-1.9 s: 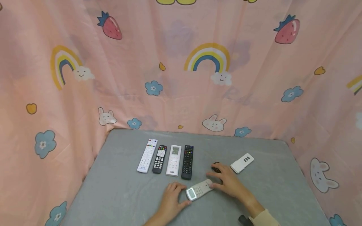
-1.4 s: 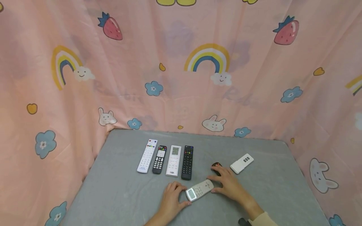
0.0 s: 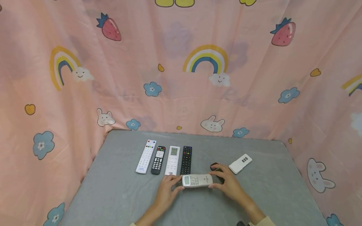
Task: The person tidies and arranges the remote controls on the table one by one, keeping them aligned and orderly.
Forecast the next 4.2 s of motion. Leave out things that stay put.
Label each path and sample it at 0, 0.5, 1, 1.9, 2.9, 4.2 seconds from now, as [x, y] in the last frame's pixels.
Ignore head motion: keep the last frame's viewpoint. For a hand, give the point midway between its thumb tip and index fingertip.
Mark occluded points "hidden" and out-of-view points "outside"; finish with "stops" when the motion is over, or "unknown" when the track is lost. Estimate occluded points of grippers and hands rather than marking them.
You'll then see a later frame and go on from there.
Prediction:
light gray remote with small screen: [197, 181] [197, 178] [199, 176] [203, 166] [200, 161] [200, 161]
left hand: [188, 180] [188, 173] [190, 169] [199, 155] [202, 150] [203, 152]
right hand: [213, 179] [212, 181] [213, 181] [211, 178] [203, 173] [204, 172]

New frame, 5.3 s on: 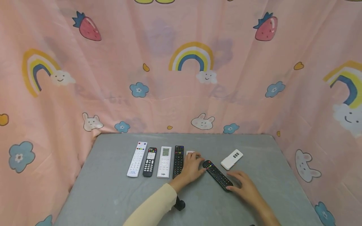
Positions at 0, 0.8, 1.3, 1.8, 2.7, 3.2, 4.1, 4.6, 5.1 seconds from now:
rounded black remote: [218, 176] [218, 175] [218, 173] [213, 171] [204, 164] stops
left hand: [210, 163] [211, 164] [211, 161] [209, 158] [206, 150] [205, 150] [206, 150] [214, 160] [222, 164]
right hand: [231, 179] [233, 184] [233, 182] [227, 181] [212, 176] [210, 177] [210, 176] [227, 164] [243, 155]

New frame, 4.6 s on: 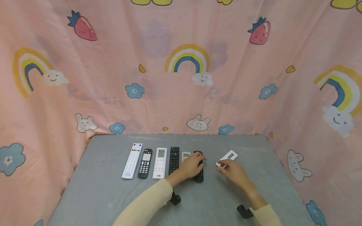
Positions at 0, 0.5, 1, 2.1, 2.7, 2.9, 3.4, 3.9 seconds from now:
small white remote with black buttons: [227, 160] [227, 160] [227, 160] [226, 160] [227, 161] [228, 160] [220, 162] [213, 166]
left hand: [210, 161] [218, 165] [222, 163] [224, 165] [225, 166] [226, 165] [220, 169] [216, 176]
right hand: [222, 165] [238, 155] [241, 153] [241, 155] [240, 155] [240, 153] [230, 152] [220, 154]

